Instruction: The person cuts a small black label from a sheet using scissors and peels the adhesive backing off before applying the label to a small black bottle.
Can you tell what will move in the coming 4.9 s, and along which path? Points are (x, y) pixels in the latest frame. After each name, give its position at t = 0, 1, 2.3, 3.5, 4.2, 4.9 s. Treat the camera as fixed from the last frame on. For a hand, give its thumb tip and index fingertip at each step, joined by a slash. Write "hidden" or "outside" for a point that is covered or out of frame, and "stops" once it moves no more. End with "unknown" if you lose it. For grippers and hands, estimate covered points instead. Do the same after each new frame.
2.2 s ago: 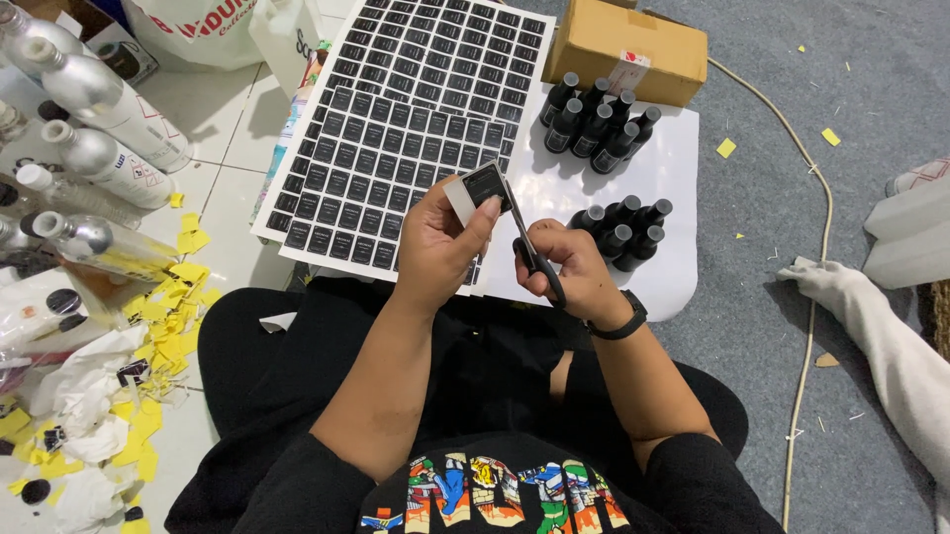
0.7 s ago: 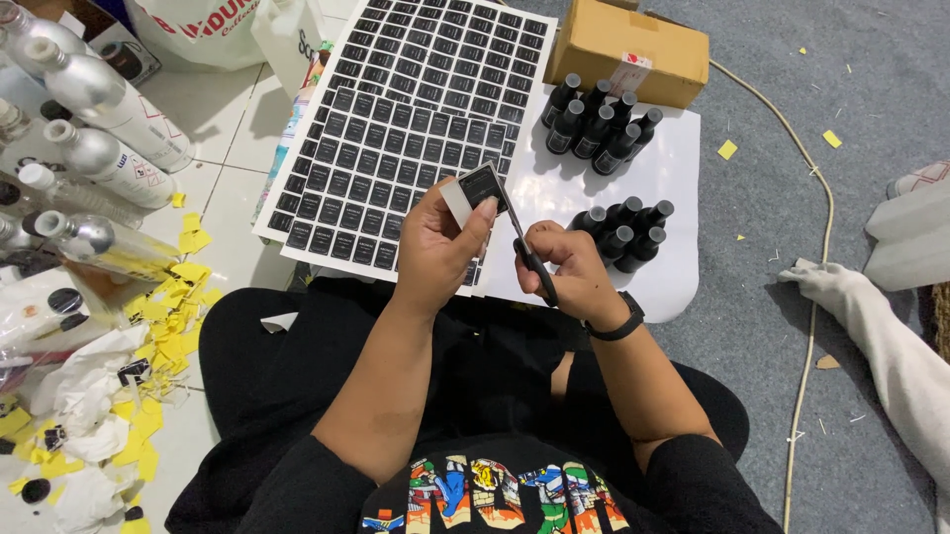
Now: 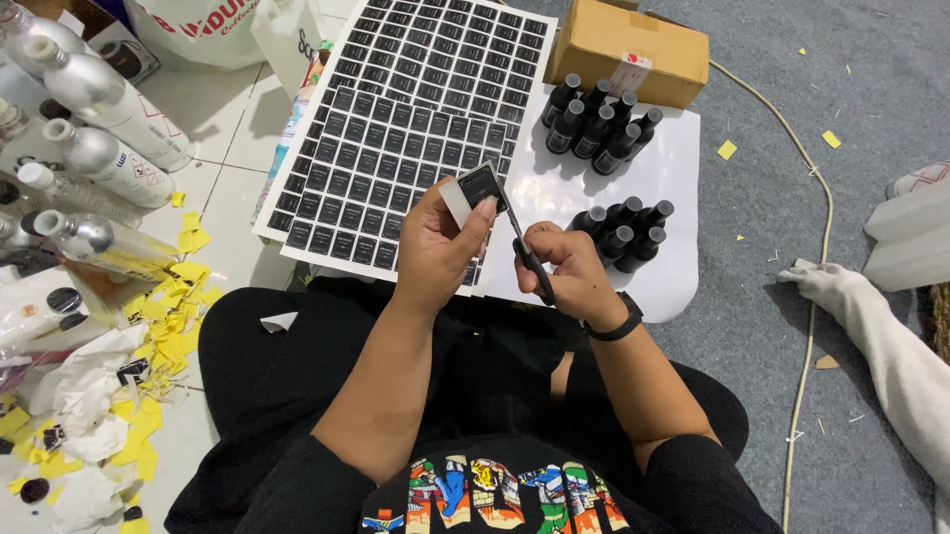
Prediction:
small black label on backing paper: (473, 191) (478, 192) (484, 201) stops
left hand: (491, 205)/(485, 211) (472, 194)/(479, 202) (480, 201)/(489, 216) (491, 202)/(494, 226) stops

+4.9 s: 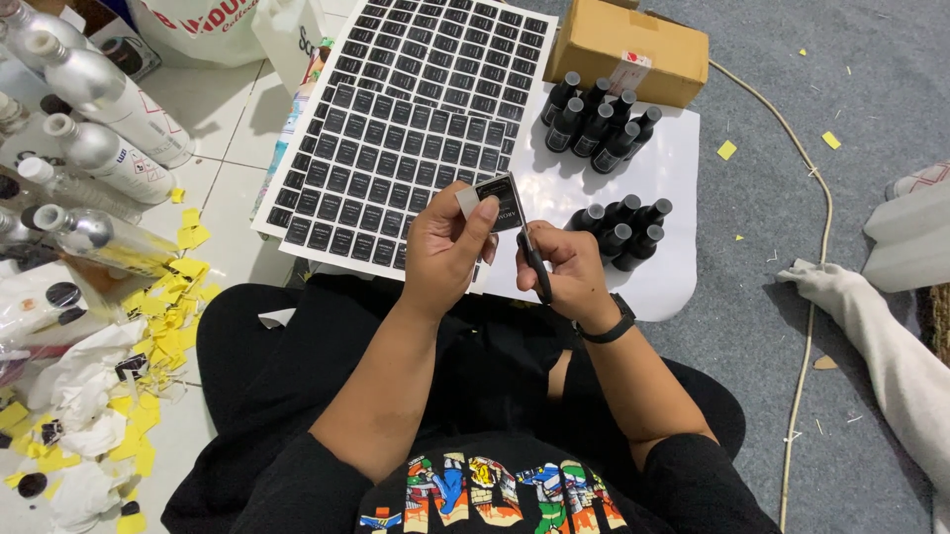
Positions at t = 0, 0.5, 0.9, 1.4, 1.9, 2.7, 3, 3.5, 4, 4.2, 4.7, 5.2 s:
small black label on backing paper: (491, 203) (493, 206) (497, 209) (499, 205) (505, 219) (528, 213) (511, 195) (490, 184) (499, 188) (501, 189) stops
black-handled scissors: (527, 231) (528, 231) (530, 232) (552, 211) (578, 204) (589, 216) (579, 210) (528, 238) (531, 241) (533, 242) stops
left hand: (490, 205)/(496, 220) (491, 207)/(497, 221) (495, 208)/(502, 221) (500, 202)/(509, 210) (518, 232)/(513, 222) (531, 229)/(527, 231) (519, 209)/(514, 214) (502, 195)/(499, 215) (509, 200)/(510, 224) (512, 199)/(513, 224) stops
right hand: (514, 282)/(524, 278) (514, 284)/(524, 280) (515, 281)/(524, 280) (538, 258)/(532, 262) (529, 225)/(537, 219) (539, 226)/(547, 229) (544, 235)/(533, 231) (515, 300)/(499, 260) (513, 294)/(500, 271) (514, 294)/(503, 271) (518, 295)/(506, 273) (522, 294)/(507, 271)

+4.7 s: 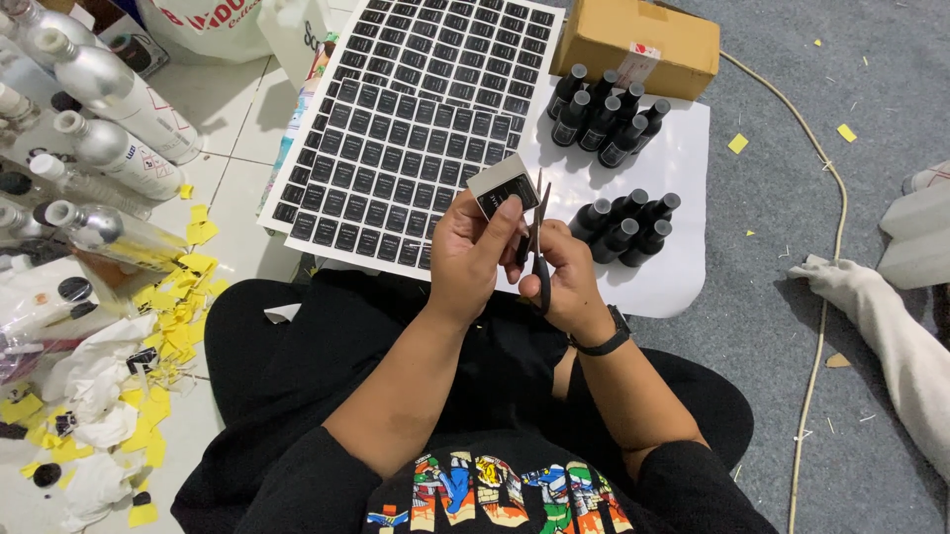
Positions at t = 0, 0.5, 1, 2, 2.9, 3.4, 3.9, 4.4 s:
left hand: (512, 204)/(512, 222) (515, 204)/(514, 219) (516, 202)/(517, 218) (521, 208)/(520, 223) (518, 203)/(517, 211) (516, 202)/(514, 194) stops
right hand: (518, 293)/(507, 270) (523, 292)/(509, 268) (527, 292)/(512, 269) (525, 291)/(514, 271) (525, 289)/(518, 274) (532, 290)/(518, 269) (540, 297)/(523, 274) (541, 296)/(523, 276)

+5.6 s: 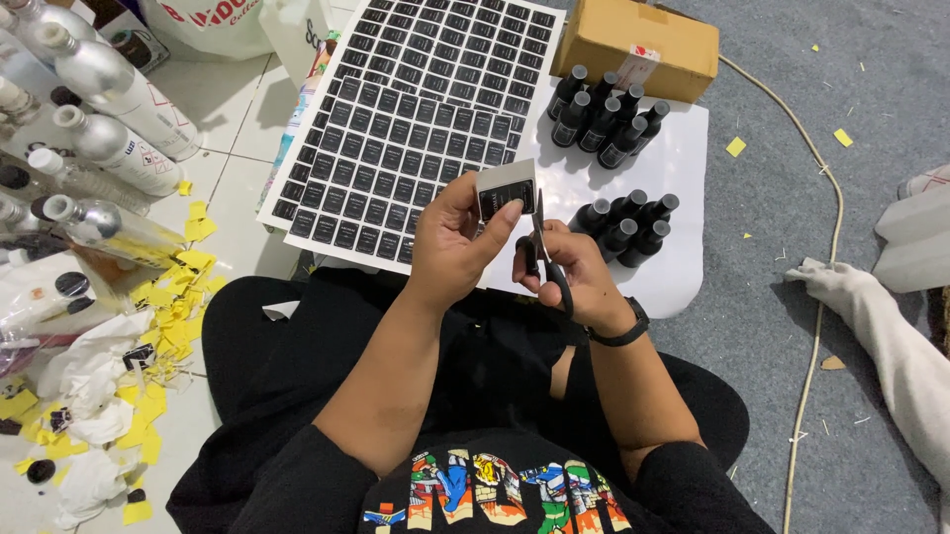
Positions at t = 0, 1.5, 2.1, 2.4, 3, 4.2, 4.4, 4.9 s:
right hand: (546, 302)/(517, 277) (529, 292)/(517, 274) (534, 295)/(519, 276) (535, 296)/(520, 277) (531, 296)/(523, 279) (528, 291)/(525, 279) (528, 292)/(526, 278) (536, 293)/(524, 274)

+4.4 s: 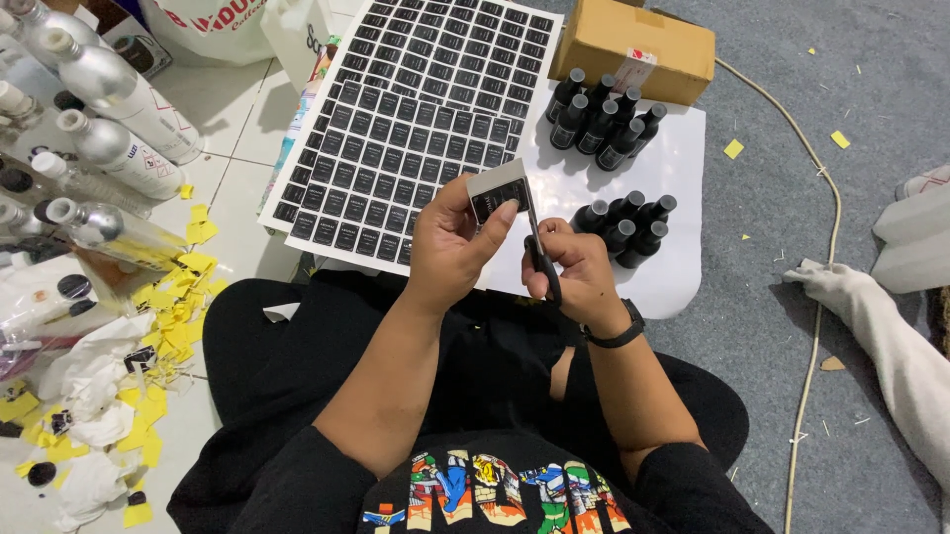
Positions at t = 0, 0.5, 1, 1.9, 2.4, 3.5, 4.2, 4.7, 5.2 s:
small black label on backing paper: (497, 191) (510, 197) (507, 198) (511, 201) (517, 202) (507, 203) (485, 176) (490, 170) (511, 181)
left hand: (510, 208)/(507, 186) (521, 218)/(519, 193) (519, 217)/(517, 193) (521, 221)/(519, 195) (527, 222)/(525, 199) (520, 219)/(515, 197) (493, 196)/(483, 193) (487, 189)/(478, 200) (506, 206)/(503, 220)
right hand: (527, 292)/(525, 279) (535, 293)/(523, 275) (532, 292)/(523, 275) (530, 293)/(524, 276) (538, 290)/(529, 273) (523, 279)/(530, 277) (522, 270)/(520, 265) (535, 280)/(498, 240) (514, 302)/(500, 268)

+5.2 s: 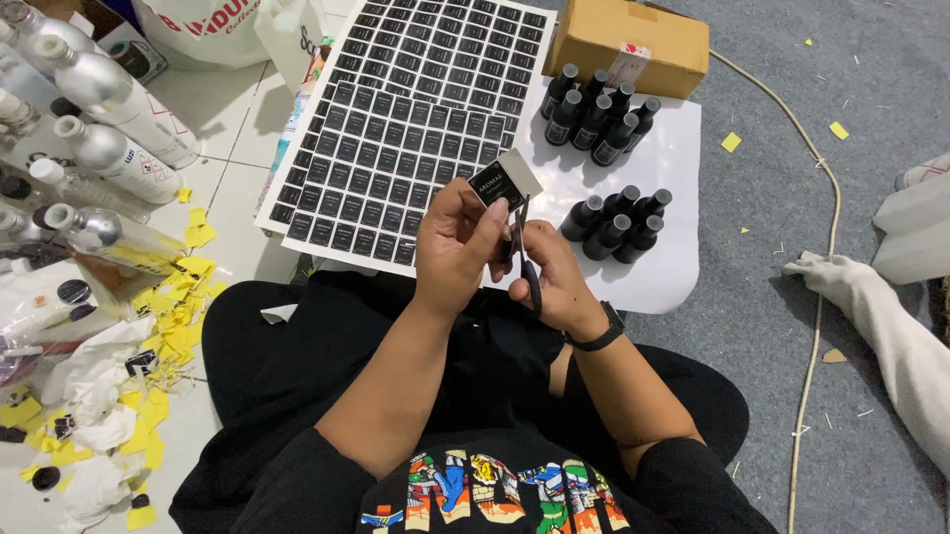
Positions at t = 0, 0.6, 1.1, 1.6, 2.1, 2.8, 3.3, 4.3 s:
black-handled scissors: (520, 236) (535, 235) (539, 232) stops
left hand: (499, 205)/(496, 220) (510, 208)/(509, 224) (516, 208)/(517, 225) stops
right hand: (509, 302)/(496, 268) (520, 290)/(505, 261) (525, 287)/(511, 265) (529, 288)/(513, 263) (525, 287)/(511, 265) (523, 287)/(512, 267) (524, 286)/(515, 266) (544, 300)/(514, 269)

